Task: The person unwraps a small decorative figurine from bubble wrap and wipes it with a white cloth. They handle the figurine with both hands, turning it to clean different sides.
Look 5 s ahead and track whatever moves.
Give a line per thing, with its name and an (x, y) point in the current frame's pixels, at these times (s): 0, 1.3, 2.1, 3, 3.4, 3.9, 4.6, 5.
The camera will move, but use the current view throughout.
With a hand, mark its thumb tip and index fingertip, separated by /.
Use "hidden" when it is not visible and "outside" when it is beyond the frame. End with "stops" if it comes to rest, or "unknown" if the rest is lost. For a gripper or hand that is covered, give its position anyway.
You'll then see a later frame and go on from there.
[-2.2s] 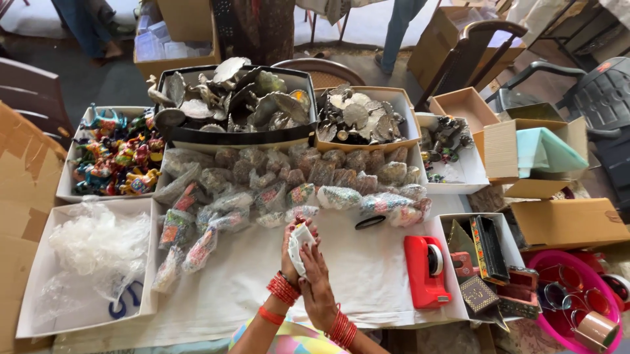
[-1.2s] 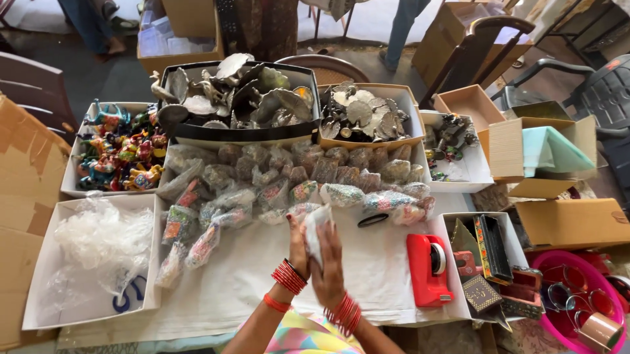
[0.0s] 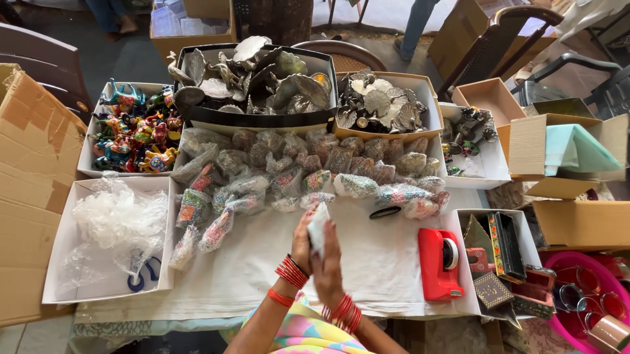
small red painted elephant figurine: hidden (323, 236) hidden (310, 240) (318, 242) (316, 240) (311, 219) (314, 225)
white cloth: (318, 228) (334, 225) (315, 224) (319, 230) (326, 224) (325, 222) (318, 236) (327, 230)
left hand: (307, 216)/(317, 204) (318, 220)/(327, 211) (314, 224)/(326, 214) (297, 215)/(313, 217) (303, 216)/(330, 221) (303, 215)/(327, 217) (311, 217)/(311, 212) (319, 219)/(318, 212)
right hand: (320, 248)/(335, 223) (338, 224)/(332, 214) (316, 248)/(320, 223) (322, 251)/(330, 224) (323, 239)/(325, 217) (323, 238)/(323, 217) (317, 255)/(326, 231) (324, 243)/(326, 227)

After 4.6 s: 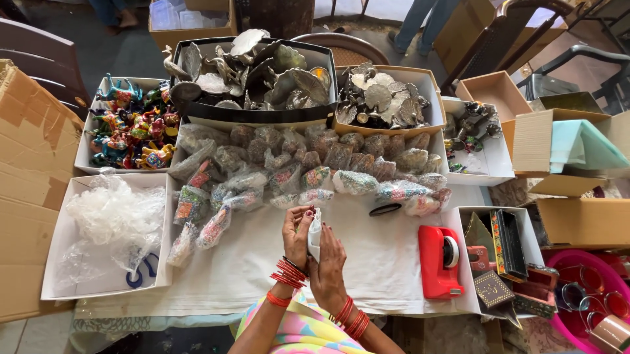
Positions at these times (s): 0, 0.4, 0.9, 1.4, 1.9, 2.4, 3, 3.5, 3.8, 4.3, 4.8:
small red painted elephant figurine: (309, 216) (312, 222) (313, 226) (315, 229) (313, 231) (318, 219) (316, 226) (315, 227) (326, 235) (326, 232) (318, 224)
white cloth: (315, 234) (325, 227) (322, 248) (326, 257) (324, 247) (320, 241) (329, 230) (330, 223) (336, 226) (337, 229) (333, 235)
left hand: (309, 214)/(309, 209) (317, 216)/(316, 209) (320, 222)/(321, 214) (324, 227)/(326, 218) (321, 225)/(321, 220) (313, 219)/(316, 210) (322, 221)/(320, 213) (318, 220)/(315, 211) (329, 229)/(327, 220) (332, 227)/(327, 216) (329, 222)/(322, 211)
right hand: (314, 254)/(324, 229) (322, 240)/(324, 224) (334, 230)/(319, 240) (334, 236)/(321, 242) (323, 249)/(329, 233) (316, 259)/(328, 232) (331, 240)/(332, 223) (333, 235)/(324, 225) (343, 218)/(331, 220) (349, 236)/(339, 226) (337, 246)/(337, 230)

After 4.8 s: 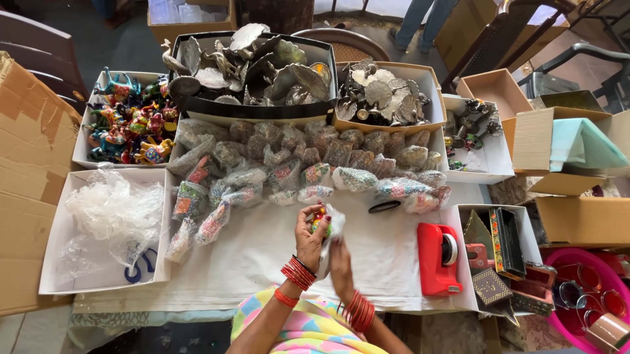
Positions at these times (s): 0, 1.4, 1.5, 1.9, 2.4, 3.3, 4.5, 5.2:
small red painted elephant figurine: (317, 220) (323, 226) (329, 232) (322, 225) (326, 229) (308, 215) (324, 224) (337, 226)
white cloth: (332, 231) (343, 237) (348, 235) (344, 233) (345, 236) (327, 226) (342, 212) (351, 215)
left hand: (327, 218)/(321, 207) (332, 227)/(324, 213) (339, 233)/(334, 223) (331, 225)/(327, 218) (337, 229)/(330, 221) (304, 214)/(310, 208) (329, 218)/(323, 215) (333, 226)/(331, 213)
right hand: (335, 242)/(335, 226) (338, 244)/(347, 237) (346, 239)/(351, 235) (341, 242)/(350, 233) (346, 236)/(345, 227) (321, 250)/(319, 233) (350, 227)/(343, 218) (362, 215)/(348, 208)

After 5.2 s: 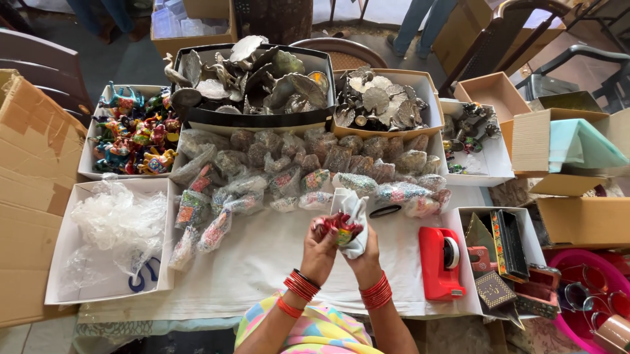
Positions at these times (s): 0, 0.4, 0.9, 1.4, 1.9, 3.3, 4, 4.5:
small red painted elephant figurine: (338, 229) (325, 233) (313, 216) (319, 238) (329, 238) (312, 227) (316, 230) (320, 234)
white cloth: (351, 218) (334, 235) (319, 229) (325, 225) (333, 222) (324, 238) (336, 247) (345, 255)
left hand: (333, 229)/(331, 216) (317, 221)/(316, 208) (299, 213)/(320, 212) (308, 219)/(325, 216) (320, 225)/(333, 224) (298, 214)/(312, 208) (304, 218)/(314, 209) (309, 219)/(318, 210)
right hand: (363, 218)/(348, 211) (342, 243)/(335, 228) (323, 252)/(327, 232) (334, 236)/(336, 220) (343, 226)/(343, 211) (333, 253)/(324, 233) (348, 234)/(340, 220) (349, 247)/(352, 230)

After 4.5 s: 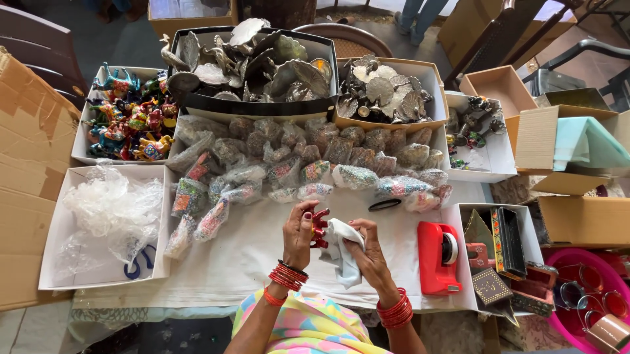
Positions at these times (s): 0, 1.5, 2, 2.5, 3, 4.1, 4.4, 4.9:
small red painted elephant figurine: (318, 228) (316, 226) (320, 238) (324, 236) (317, 225) (316, 237) (319, 214) (325, 236)
white cloth: (343, 250) (331, 266) (345, 241) (344, 243) (355, 233) (328, 229) (312, 236) (338, 228)
left hand: (307, 213)/(317, 204) (302, 210)/(317, 200) (318, 217)/(333, 222) (321, 216)/(334, 220) (296, 206)/(331, 207) (317, 216)/(329, 221) (308, 206)/(325, 205) (332, 224)/(339, 222)
right hand: (347, 242)/(351, 225) (332, 250)/(328, 243) (353, 234)/(352, 227) (354, 235)/(354, 231) (377, 231)/(378, 219) (335, 225)/(334, 205) (321, 239)/(328, 219) (345, 224)/(347, 201)

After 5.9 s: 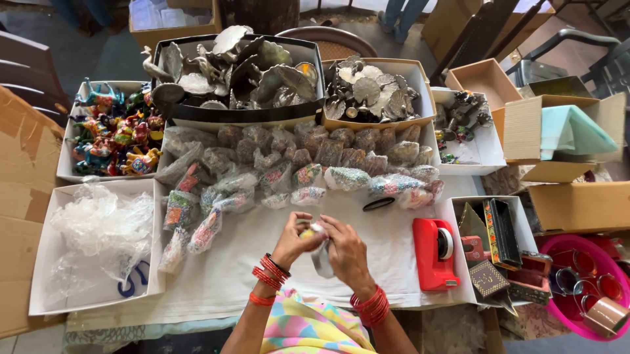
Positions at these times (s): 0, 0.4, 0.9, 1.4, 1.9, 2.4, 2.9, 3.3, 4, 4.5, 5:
small red painted elephant figurine: (308, 233) (310, 216) (305, 218) (312, 226) (313, 225) (314, 228) (319, 230) (319, 232) (332, 239) (314, 228) (316, 235)
white cloth: (322, 253) (305, 236) (314, 227) (323, 232) (363, 218) (342, 223) (354, 211) (349, 209) (348, 207) (330, 226) (328, 208)
left hand: (321, 233)/(310, 216) (293, 205)/(303, 196) (296, 206)/(315, 200) (306, 216)/(311, 205) (308, 219)/(310, 210) (313, 220)/(315, 211) (323, 231)/(321, 219) (330, 235)/(329, 224) (337, 242)/(337, 233) (311, 221)/(312, 207) (307, 219)/(316, 209)
right hand: (333, 235)/(323, 216) (311, 258)/(316, 229) (324, 235)/(329, 209) (331, 233)/(333, 211) (377, 218)/(365, 205) (344, 228)/(340, 214) (356, 219)/(366, 207) (347, 221)/(365, 208) (348, 219)/(358, 206) (328, 241)/(345, 222) (331, 215)/(337, 194)

